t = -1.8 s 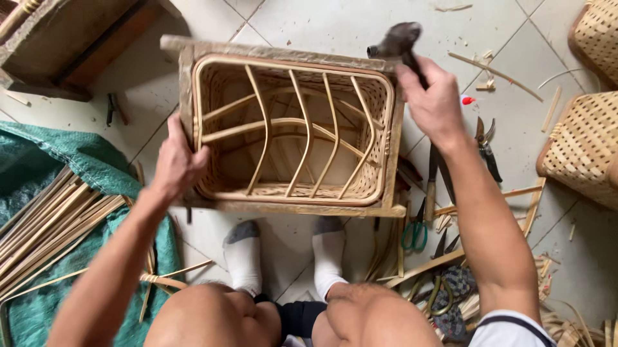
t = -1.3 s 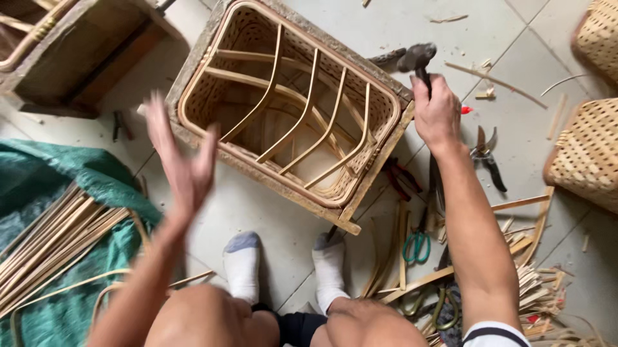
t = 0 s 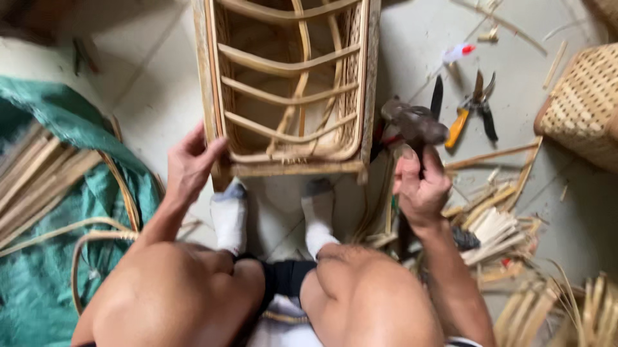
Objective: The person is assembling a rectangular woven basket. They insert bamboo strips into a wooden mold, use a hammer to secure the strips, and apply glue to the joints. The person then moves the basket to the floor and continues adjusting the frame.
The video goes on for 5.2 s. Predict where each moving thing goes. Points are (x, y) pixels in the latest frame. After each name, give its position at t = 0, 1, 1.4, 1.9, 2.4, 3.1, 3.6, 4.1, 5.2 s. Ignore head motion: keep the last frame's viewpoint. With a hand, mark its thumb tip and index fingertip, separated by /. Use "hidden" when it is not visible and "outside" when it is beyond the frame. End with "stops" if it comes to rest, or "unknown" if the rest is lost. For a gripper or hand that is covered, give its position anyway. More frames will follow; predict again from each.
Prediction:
wooden mold with woven basket inside: (288, 77) (289, 78) (300, 73) (299, 60) (292, 69) (272, 65) (268, 66) (280, 48) (271, 48)
dark hammer: (417, 130) (320, 181) (229, 188) (191, 95) (363, 172) (374, 202) (358, 184) stops
red-handled pliers: (384, 138) (384, 138) (384, 138) (384, 138) (384, 138) (384, 138) (384, 138) (386, 119) (284, 120)
left hand: (223, 143)/(213, 115) (222, 151)/(211, 122) (180, 143)/(217, 130) (199, 145)/(221, 134) (257, 177)/(256, 146) (219, 162)/(222, 138) (277, 162)/(276, 182) (281, 150)/(283, 165) (276, 144)/(282, 152)
right hand: (400, 155)/(393, 152) (329, 198)/(327, 173) (255, 199)/(241, 172) (207, 107)/(195, 78) (367, 190)/(369, 181) (368, 215)/(378, 201) (402, 135)/(385, 113) (396, 131)/(401, 126) (346, 122)/(356, 114)

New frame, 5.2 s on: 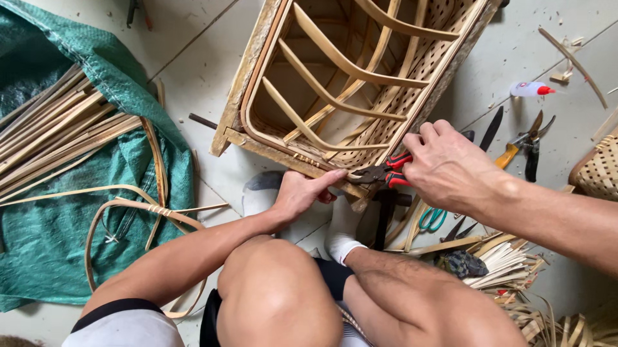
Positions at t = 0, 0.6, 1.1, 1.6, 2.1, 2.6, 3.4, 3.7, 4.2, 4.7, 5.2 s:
wooden mold with woven basket inside: (352, 72) (359, 88) (365, 75) (351, 60) (351, 54) (352, 55) (361, 63) (360, 65) (347, 62) (360, 68) (347, 70)
red-handled pliers: (384, 173) (405, 224) (418, 205) outside outside outside (365, 2) (447, 146) (433, 131) stops
small glue bottle with red cap: (530, 90) (530, 90) (530, 90) (530, 90) (530, 90) (530, 90) (530, 90) (530, 90) (529, 100) (524, 5) outside
left hand: (340, 174)/(337, 179) (275, 175)/(282, 144) (283, 159)/(293, 143) outside outside outside (256, 133)/(239, 105) (292, 188)/(289, 150) (289, 180)/(289, 147) outside outside
right hand: (426, 177)/(437, 171) (410, 238)/(413, 235) (410, 218)/(410, 209) (405, 9)/outside outside outside (386, 56)/(386, 51) (439, 155)/(446, 160) (514, 102)/(536, 111) (496, 32)/outside outside

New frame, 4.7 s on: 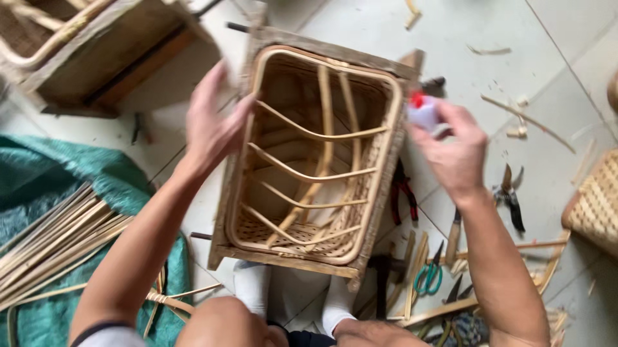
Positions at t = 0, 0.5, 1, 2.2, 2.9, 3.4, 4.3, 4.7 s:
wooden mold with woven basket inside: (314, 159) (312, 154) (314, 153) (317, 149) (313, 145) (315, 152) (316, 160) (317, 163)
small glue bottle with red cap: (423, 111) (330, 60) (329, 54) (407, 74) (411, 139) (403, 151) (391, 212) (386, 245)
left hand: (253, 97)/(222, 62) (270, 75)/(248, 38) (272, 76)/(250, 38) (261, 76)/(245, 33) (266, 70)/(243, 27) (257, 239)/(241, 208) (269, 267)/(261, 239) (272, 269)/(263, 241)
right hand: (416, 125)/(427, 100) (337, 79)/(342, 50) (339, 68)/(341, 46) (408, 89)/(418, 65) (412, 144)/(407, 147) (408, 150)/(397, 155) (395, 209)/(387, 214) (387, 243)/(381, 242)

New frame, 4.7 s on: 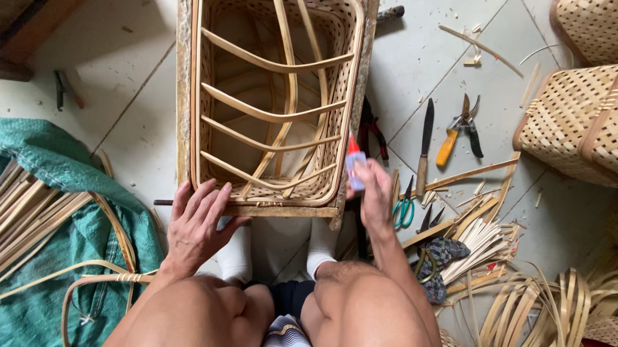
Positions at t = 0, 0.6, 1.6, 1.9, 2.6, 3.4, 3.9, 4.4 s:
wooden mold with woven basket inside: (275, 96) (273, 98) (276, 104) (276, 109) (281, 108) (281, 105) (285, 102) (280, 96)
small glue bottle with red cap: (355, 166) (351, 200) (360, 215) (360, 205) (341, 207) (307, 212) (281, 216) (257, 217)
left hand: (244, 214)/(228, 183) (249, 207)/(233, 177) (211, 189)/(188, 160) (213, 190)/(187, 160) (216, 191)/(190, 162) (199, 188)/(184, 164) (185, 189)/(183, 166) (179, 191)/(179, 168)
right hand: (358, 167)/(352, 170) (355, 200)/(350, 206) (354, 228)/(368, 207) (364, 217)/(367, 194) (348, 219)/(347, 196) (314, 225)/(310, 201) (289, 227)/(283, 205) (265, 230)/(259, 205)

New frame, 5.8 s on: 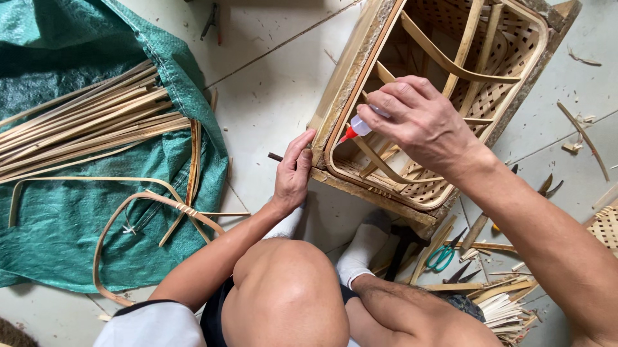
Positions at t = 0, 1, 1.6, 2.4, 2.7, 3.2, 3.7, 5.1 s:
wooden mold with woven basket inside: (439, 101) (440, 89) (442, 83) (442, 74) (440, 79) stops
small glue bottle with red cap: (361, 124) (405, 60) (426, 17) outside outside outside outside (592, 23)
left hand: (308, 152)/(313, 133) (315, 152)/(315, 130) (319, 150)/(319, 127) (326, 148)/(325, 123) (326, 147)/(324, 121) (329, 143)/(326, 120) stops
right hand: (377, 120)/(362, 106) (421, 44)/(410, 38) (443, 1)/outside outside outside outside outside (591, 32)/(608, 18)

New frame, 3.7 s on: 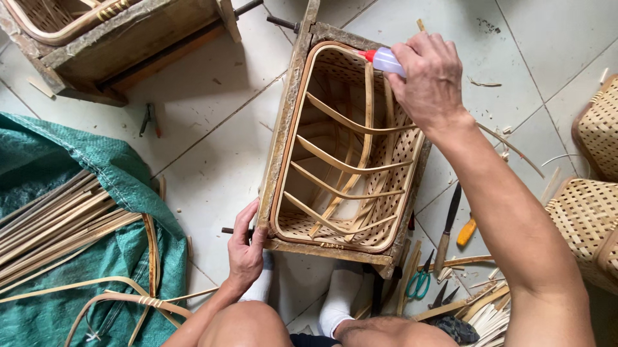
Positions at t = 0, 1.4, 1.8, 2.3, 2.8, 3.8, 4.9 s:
wooden mold with woven basket inside: (351, 149) (354, 148) (353, 147) (346, 147) (348, 145) (350, 149) (350, 163)
small glue bottle with red cap: (385, 60) (451, 85) (467, 109) (440, 146) (434, 170) (417, 212) (399, 280)
right hand: (392, 70)/(398, 55) (453, 90)/(460, 80) (458, 121)/(471, 114) (450, 144)/(433, 149) (443, 168)/(428, 170) (427, 212)/(416, 219) (402, 284)/(395, 280)

